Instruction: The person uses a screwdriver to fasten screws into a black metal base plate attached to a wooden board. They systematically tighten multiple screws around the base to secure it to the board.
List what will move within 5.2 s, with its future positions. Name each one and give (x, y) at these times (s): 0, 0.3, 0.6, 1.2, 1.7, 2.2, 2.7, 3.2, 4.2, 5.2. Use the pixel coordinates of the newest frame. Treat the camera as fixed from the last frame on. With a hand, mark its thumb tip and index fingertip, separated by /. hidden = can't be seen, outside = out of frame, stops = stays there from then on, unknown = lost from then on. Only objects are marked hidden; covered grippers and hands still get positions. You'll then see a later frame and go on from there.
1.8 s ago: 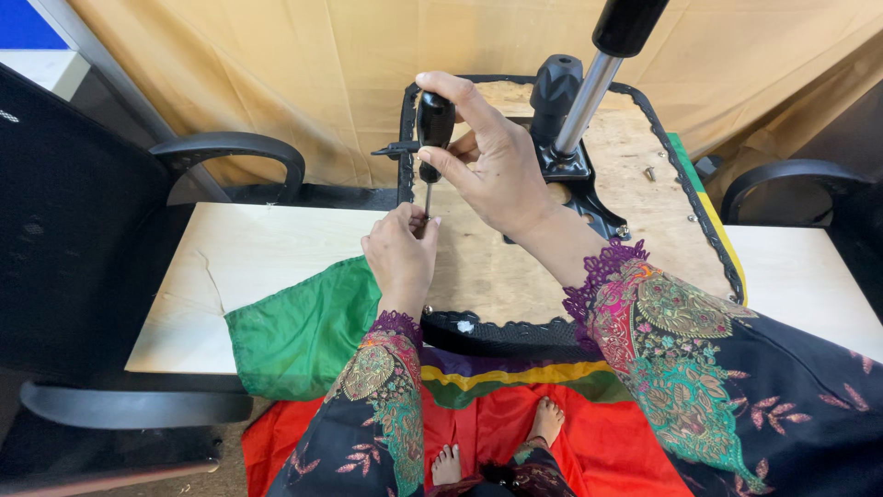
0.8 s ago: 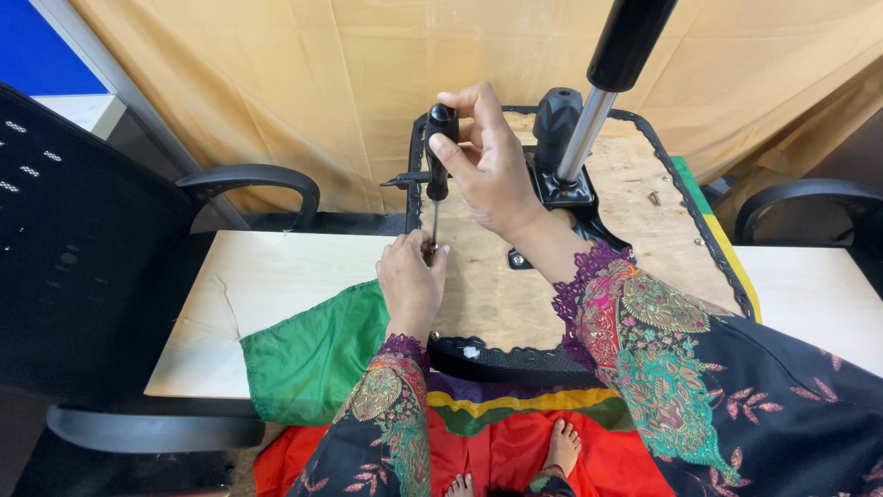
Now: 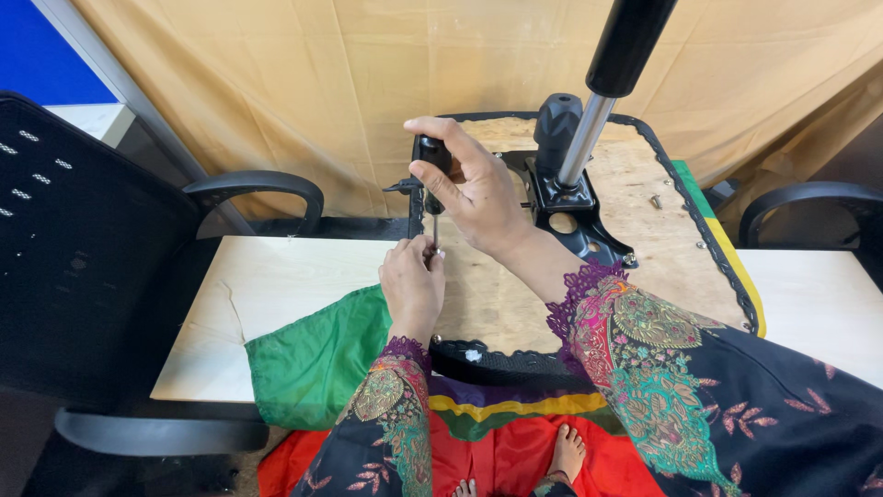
right hand: (413, 170)/(416, 124) (430, 154)/(412, 116) (412, 164)/(417, 131) (420, 153)/(424, 130) (427, 152)/(426, 135) (435, 154)/(433, 136) (427, 162)/(436, 142) (419, 164)/(428, 141) (414, 160)/(437, 144) (408, 163)/(421, 145)

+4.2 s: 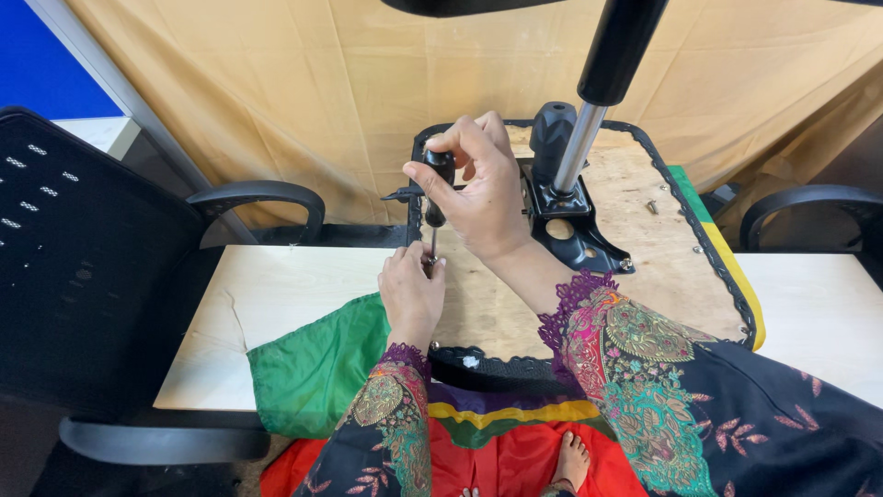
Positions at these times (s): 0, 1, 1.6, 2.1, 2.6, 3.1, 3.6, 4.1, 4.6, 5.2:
right hand: (411, 170)/(434, 153) (405, 173)/(418, 155) (408, 173)/(426, 153) (414, 172)/(426, 155) (418, 166)/(426, 147) (414, 170)/(415, 147) (424, 171)/(418, 149) (424, 168)/(436, 150) (422, 177)/(412, 146) (420, 169)/(411, 151)

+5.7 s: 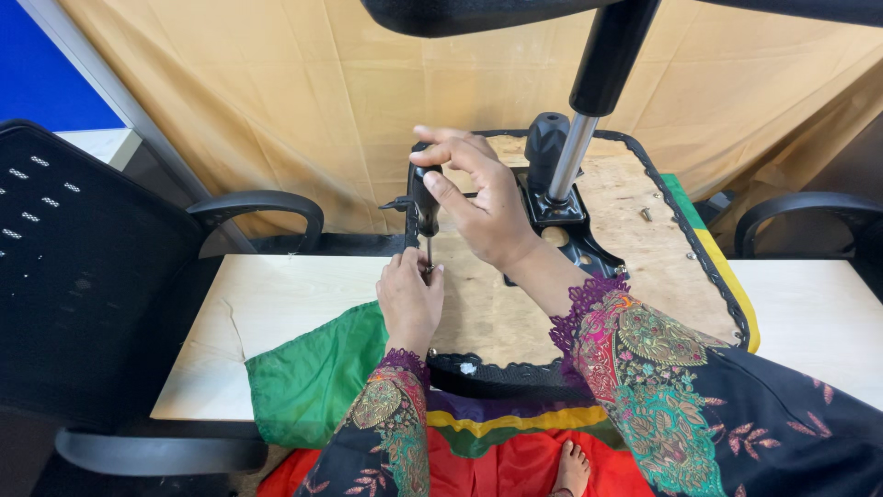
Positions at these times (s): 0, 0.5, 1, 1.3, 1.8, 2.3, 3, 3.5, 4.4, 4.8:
right hand: (427, 181)/(419, 163) (406, 188)/(417, 169) (414, 182)/(419, 162) (418, 176)/(413, 160) (403, 187)/(409, 168) (399, 188)/(424, 172) (422, 175)/(431, 161) (412, 175)/(437, 162) (412, 176)/(413, 163) (413, 183)/(421, 166)

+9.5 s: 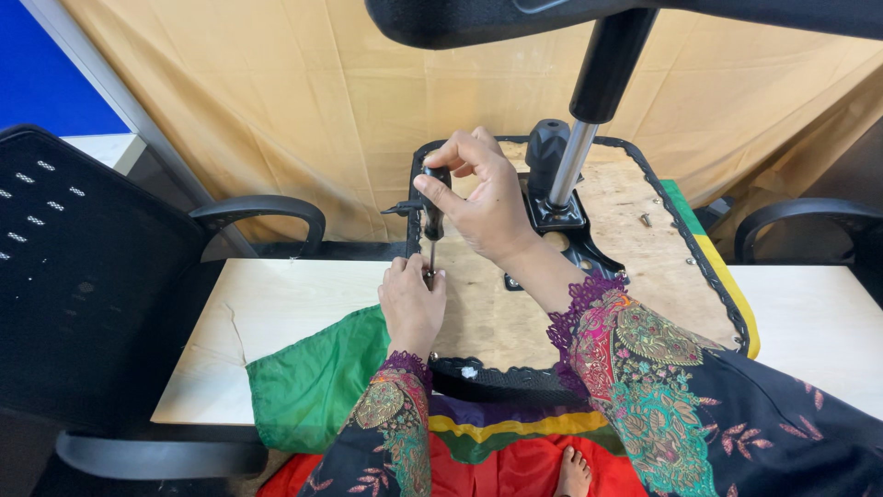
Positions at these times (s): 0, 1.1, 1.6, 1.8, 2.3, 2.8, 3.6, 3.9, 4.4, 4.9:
right hand: (421, 184)/(432, 171) (414, 186)/(414, 171) (425, 178)/(417, 163) (419, 184)/(426, 171) (429, 188)/(427, 168) (415, 199)/(417, 181) (422, 186)/(425, 166) (417, 193)/(430, 173) (433, 182)/(438, 170) (430, 186)/(423, 160)

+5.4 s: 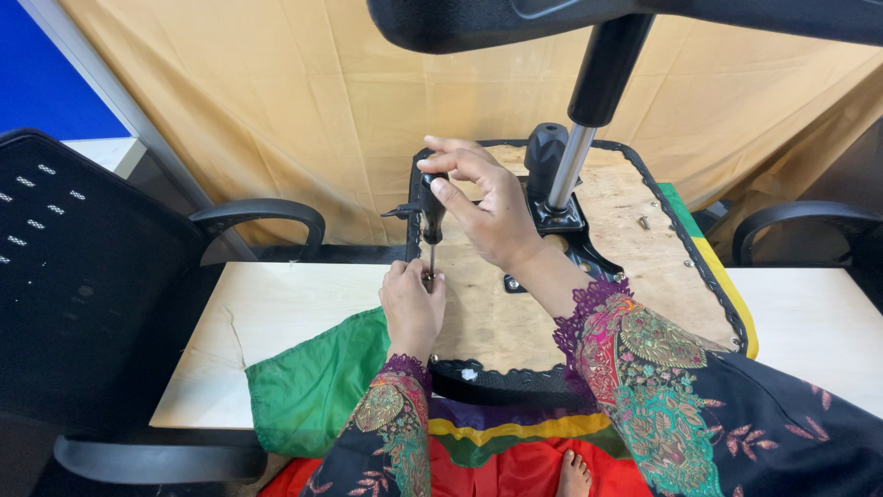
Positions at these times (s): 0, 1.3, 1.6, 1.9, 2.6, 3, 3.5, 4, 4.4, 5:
right hand: (433, 187)/(427, 167) (430, 194)/(418, 171) (412, 199)/(433, 181) (421, 192)/(423, 169) (405, 204)/(410, 179) (412, 201)/(414, 177) (417, 197)/(413, 177) (424, 192)/(419, 172) (416, 201)/(436, 186) (408, 206)/(423, 183)

